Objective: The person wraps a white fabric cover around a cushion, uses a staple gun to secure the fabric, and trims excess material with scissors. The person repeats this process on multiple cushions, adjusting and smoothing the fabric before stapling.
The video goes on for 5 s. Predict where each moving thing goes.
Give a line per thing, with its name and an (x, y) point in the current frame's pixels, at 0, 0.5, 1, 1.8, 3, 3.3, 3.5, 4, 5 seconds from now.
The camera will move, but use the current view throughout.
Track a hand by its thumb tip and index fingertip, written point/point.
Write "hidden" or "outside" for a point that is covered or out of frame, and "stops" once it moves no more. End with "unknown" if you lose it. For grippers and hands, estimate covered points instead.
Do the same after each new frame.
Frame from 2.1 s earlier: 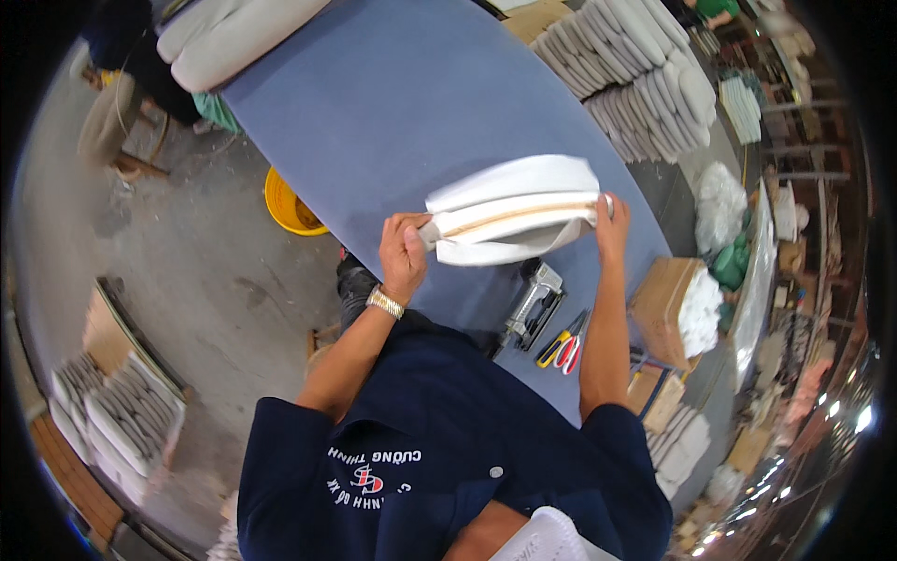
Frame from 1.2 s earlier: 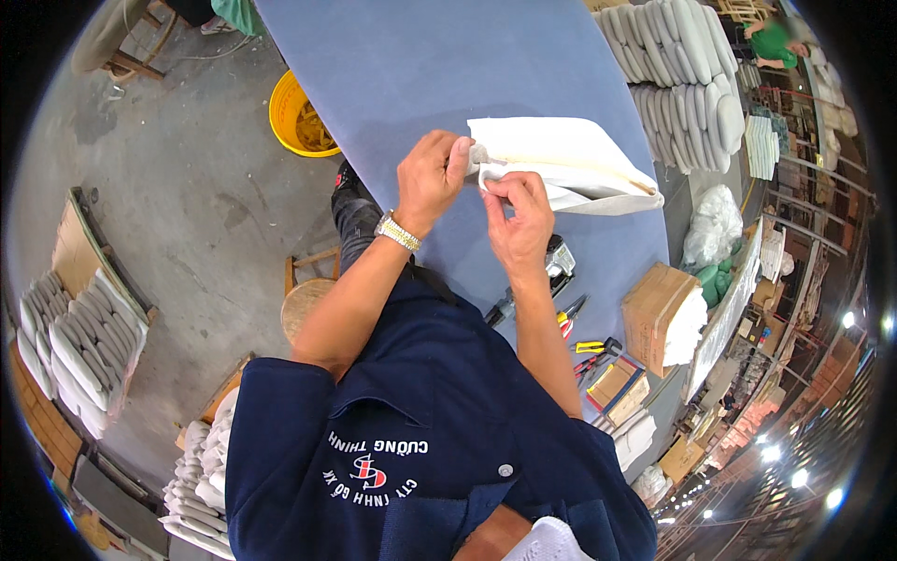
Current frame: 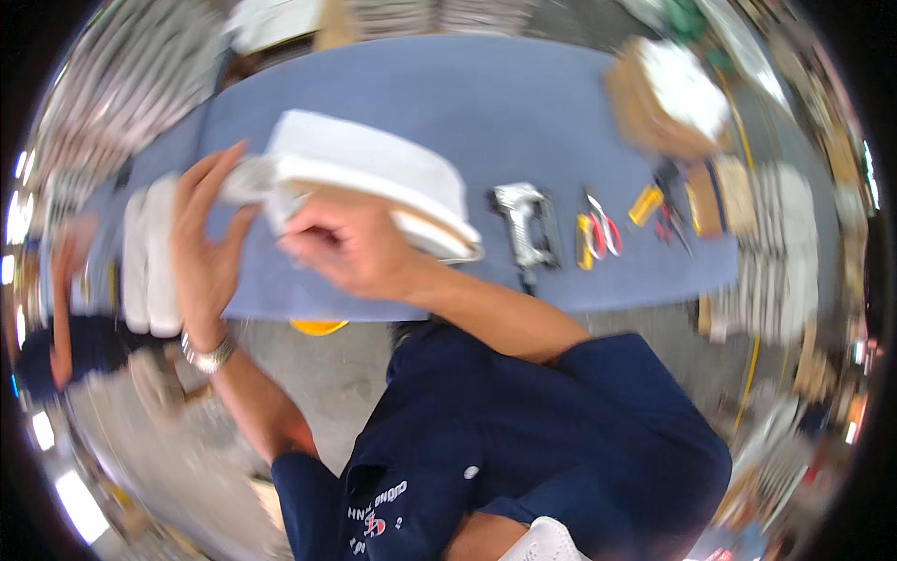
cushion with pale fabric cover: (362, 182) (368, 188) (370, 184) (416, 208) (393, 202) (412, 195) (403, 179) (364, 192) (353, 204)
red and white scissors: (601, 227) (600, 218) (584, 184) (326, 27) (326, 15) (361, 1) (459, 6) (426, 215) (418, 229)
left hand: (243, 213)/(238, 152) (287, 132)/(298, 104) (338, 176)/(287, 90) (378, 201)/(359, 167) (346, 194)/(344, 175) (370, 185)/(385, 152) (355, 189)/(377, 155) (318, 200)/(328, 165) (325, 205)/(317, 201)
right hand: (293, 244)/(295, 242) (597, 227)/(609, 214) (562, 185)/(575, 162) (322, 70)/(315, 5) (310, 46)/(307, 5) (350, 20)/outside (448, 11)/outside (423, 248)/(402, 217) (416, 261)/(411, 226)

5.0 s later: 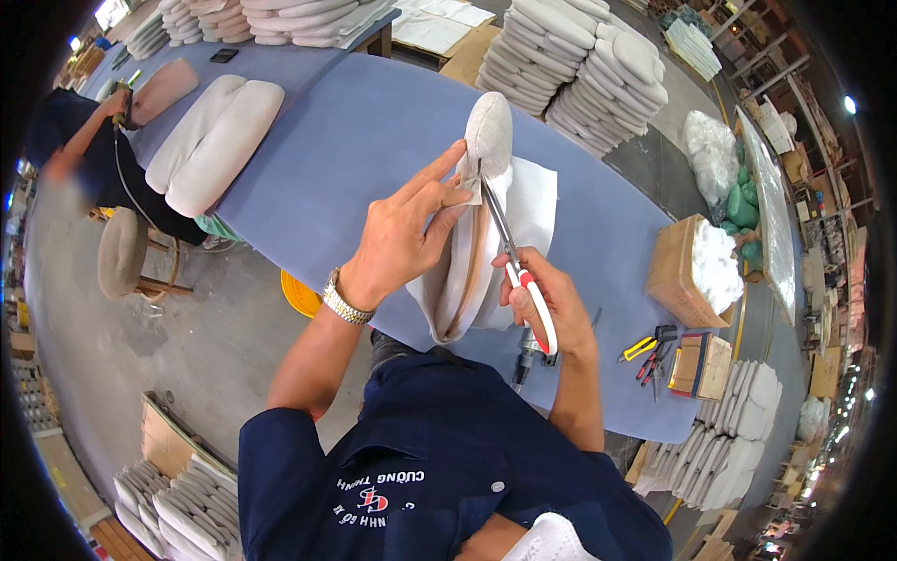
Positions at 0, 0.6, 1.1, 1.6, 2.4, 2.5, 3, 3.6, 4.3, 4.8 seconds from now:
red and white scissors: (516, 269) (511, 268) (518, 268) (513, 274) (505, 281) (503, 280) (501, 273) (490, 276) (504, 283) (502, 288)
left hand: (454, 208)/(455, 200) (442, 220)/(458, 210) (460, 227)/(469, 220) (460, 230)/(460, 222) (445, 229)/(451, 222) (437, 222)/(444, 216) (444, 228)/(446, 221) (435, 228)/(441, 221) (442, 232)/(448, 225) (446, 241)/(452, 233)
right hand: (508, 291)/(497, 265) (500, 284)/(493, 263) (494, 280)/(497, 260) (488, 287)/(495, 271) (500, 307)/(484, 278) (495, 308)/(483, 278) (489, 298)/(480, 271) (460, 289)/(470, 270) (478, 306)/(484, 275) (472, 303)/(480, 283)

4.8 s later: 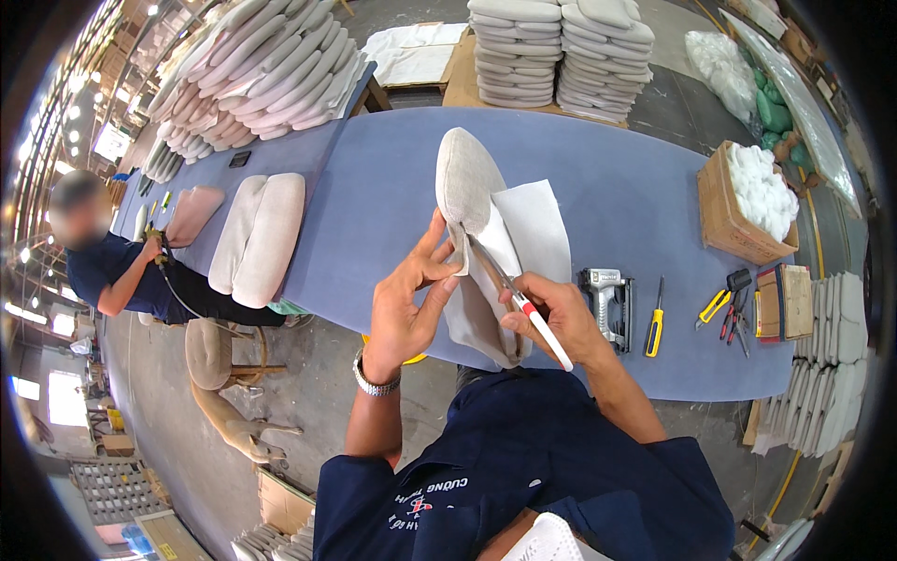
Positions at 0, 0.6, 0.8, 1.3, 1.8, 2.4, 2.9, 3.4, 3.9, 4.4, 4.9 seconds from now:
cushion with pale fabric cover: (493, 244) (487, 237) (501, 256) (493, 245) (426, 313) (501, 241) (483, 239) (481, 243) (488, 253) stops
red and white scissors: (521, 302) (510, 317) (617, 286) (682, 330) stops
left hand: (453, 276)/(456, 268) (416, 144)/(441, 160) (415, 122)/(438, 153) (391, 123)/(405, 153) (299, 336)/(311, 326) (437, 326)/(448, 322) (413, 300)/(433, 297) (463, 327)/(441, 309) (476, 330)/(452, 313) stops
right hand: (496, 324)/(506, 301) (497, 335)/(498, 296) (603, 293)/(613, 276) (665, 308)/(675, 301) (521, 283)/(517, 277) (558, 163)/(568, 147) (474, 304)/(469, 290) (470, 297)/(471, 285) (471, 319)/(474, 310) (471, 326)/(474, 314) (469, 330)/(473, 319)

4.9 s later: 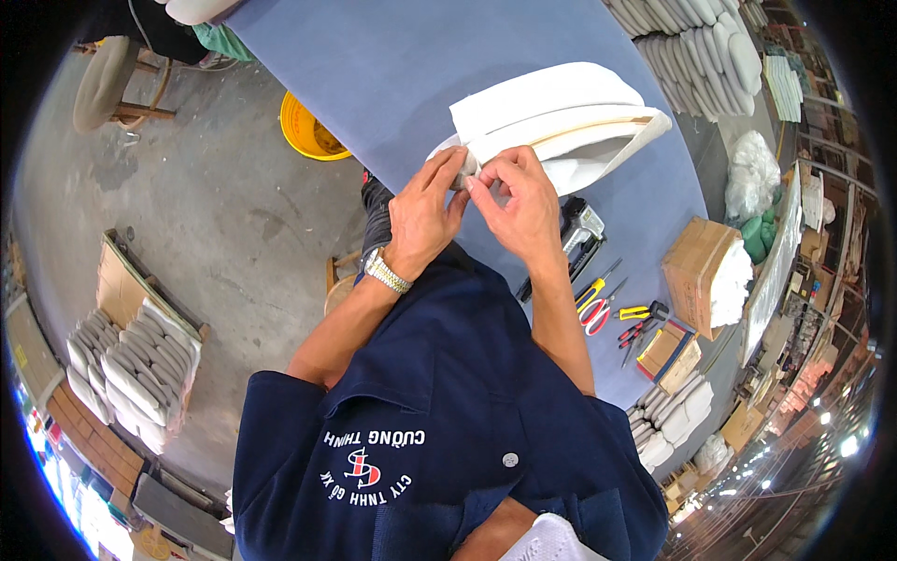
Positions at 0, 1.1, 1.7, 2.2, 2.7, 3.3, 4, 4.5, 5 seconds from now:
cushion with pale fabric cover: (554, 128) (555, 109) (551, 108) (547, 123) (547, 127) (548, 131) (551, 133) (547, 138) (542, 140)
silver pneumatic staple gun: (579, 236) (579, 236) (579, 236) (579, 236) (579, 236) (571, 237) (526, 229) (511, 224) (499, 228)
left hand: (464, 192)/(462, 151) (453, 174)/(462, 134) (448, 168)/(458, 131) (475, 184)/(440, 143) (470, 169)/(433, 137) (471, 172)/(446, 132) (471, 182)/(459, 140) (451, 202)/(455, 145) (452, 200)/(454, 146)
right hand: (471, 183)/(485, 175) (474, 148)/(486, 165) (469, 153)/(483, 169) (478, 180)/(484, 190) (515, 198)/(513, 195) (555, 239)/(590, 225) (502, 249)/(517, 219) (491, 252)/(505, 197) (479, 239)/(493, 201)

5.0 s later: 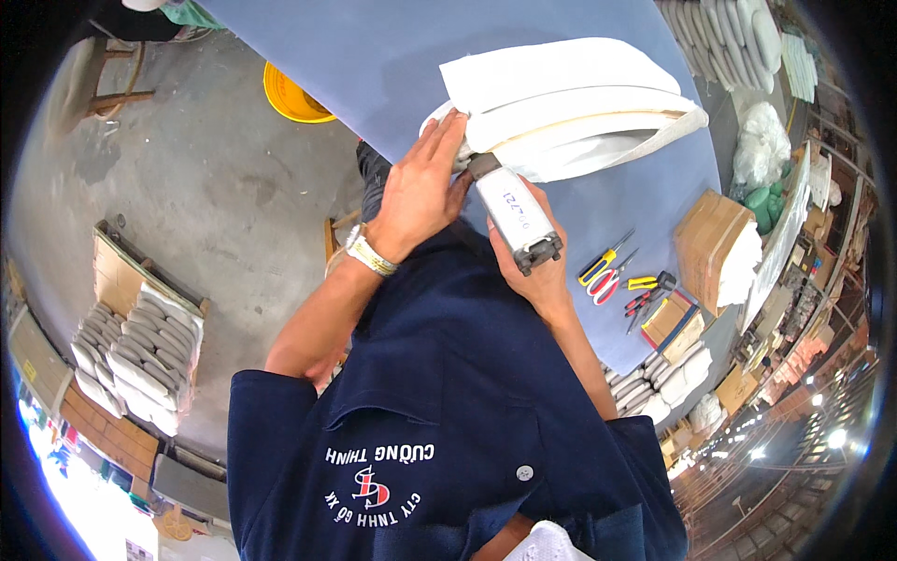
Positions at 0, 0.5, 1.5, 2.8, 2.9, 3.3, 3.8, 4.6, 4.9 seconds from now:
cushion with pale fabric cover: (563, 111) (569, 97) (559, 126) (545, 44) (568, 43) (629, 49) (622, 64) (651, 108) (642, 98)
red and white scissors: (608, 280) (608, 280) (608, 280) (608, 280) (608, 280) (602, 264) (640, 253) (699, 242) (706, 246)
silver pneumatic staple gun: (514, 213) (532, 212) (503, 232) (584, 210) stops
left hand: (460, 174)/(461, 115) (463, 151)/(468, 102) (448, 190)/(471, 139) unknown
right hand: (491, 222)/(506, 179) (495, 222)/(509, 194) (484, 243)/(495, 209) (577, 211)/(589, 204) (589, 244)/(602, 246) (589, 268)/(606, 271) (629, 248)/(643, 233) (620, 246)/(577, 169) (619, 245)/(574, 154)

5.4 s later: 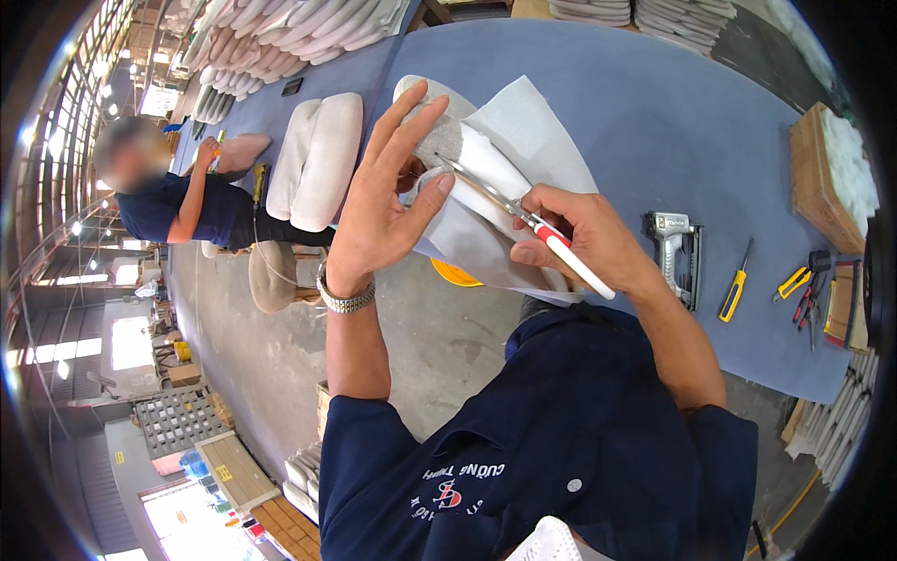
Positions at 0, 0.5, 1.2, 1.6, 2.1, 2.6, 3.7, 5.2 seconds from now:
cushion with pale fabric cover: (498, 189) (499, 186) (519, 191) (533, 192) (568, 213) (571, 186) (628, 209) (538, 228)
red and white scissors: (538, 229) (547, 237) (727, 278) stops
left hand: (446, 180)/(442, 103) (439, 182)/(444, 99) (476, 178)/(482, 94) (491, 184)/(501, 77) (532, 214)/(507, 91) (544, 153)/(538, 113) (602, 197)/(608, 173) (450, 247)/(462, 240)
right hand: (507, 261)/(526, 230) (522, 269)/(532, 226) (696, 207)/(699, 180) (524, 179)/(514, 155) (471, 41)/(465, 47) (541, 7)/(540, 15) (683, 59)/(677, 58) (689, 242)/(680, 241)

